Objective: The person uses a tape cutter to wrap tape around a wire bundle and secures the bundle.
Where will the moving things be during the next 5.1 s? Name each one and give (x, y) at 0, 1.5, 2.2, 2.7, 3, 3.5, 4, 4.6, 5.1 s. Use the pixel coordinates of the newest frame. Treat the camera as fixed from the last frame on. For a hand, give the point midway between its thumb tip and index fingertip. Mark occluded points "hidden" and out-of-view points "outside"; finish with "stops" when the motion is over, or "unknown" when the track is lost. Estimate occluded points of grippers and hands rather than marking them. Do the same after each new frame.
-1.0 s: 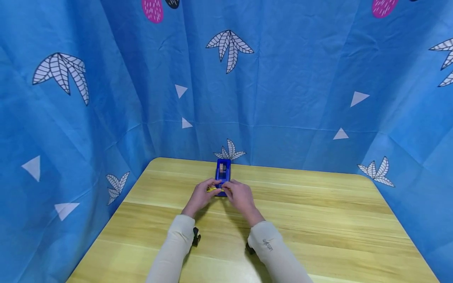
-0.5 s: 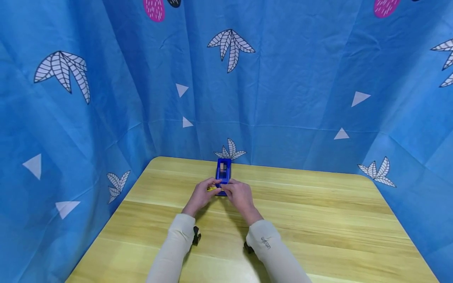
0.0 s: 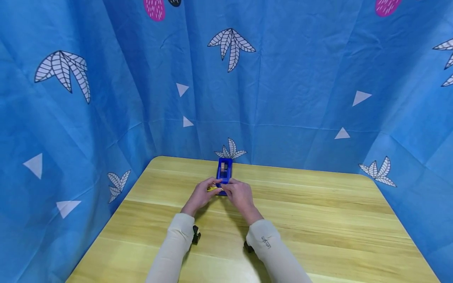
yellow wire bundle: (219, 189) (221, 190) (223, 193) (223, 195) stops
left hand: (224, 184) (223, 184) (219, 192) (220, 194) (220, 194) (221, 195) stops
right hand: (224, 186) (225, 189) (229, 192) (230, 194) (229, 193) (227, 195) stops

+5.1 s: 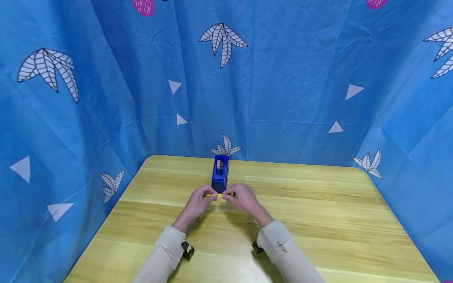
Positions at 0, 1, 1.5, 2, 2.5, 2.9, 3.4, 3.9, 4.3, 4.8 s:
yellow wire bundle: (219, 196) (223, 195) (228, 194) (231, 193) (233, 193) (235, 193) (239, 193) (243, 192) stops
left hand: (218, 194) (219, 194) (218, 193) (220, 193) (222, 191) (223, 191) (226, 190) (228, 190) stops
right hand: (224, 195) (229, 196) (238, 194) (243, 193) (244, 192) (246, 191) (251, 192) (255, 190) stops

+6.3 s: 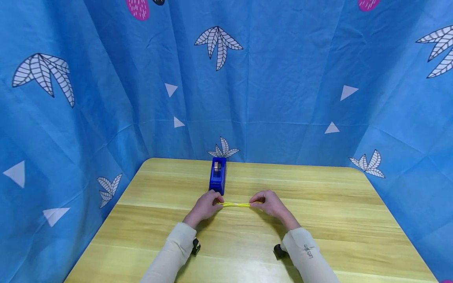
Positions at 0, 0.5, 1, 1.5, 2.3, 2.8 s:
left hand: (224, 204) (224, 204) (223, 204) (212, 196) (187, 163) (172, 162)
right hand: (252, 204) (252, 205) (252, 204) (272, 197) (315, 167) (318, 163)

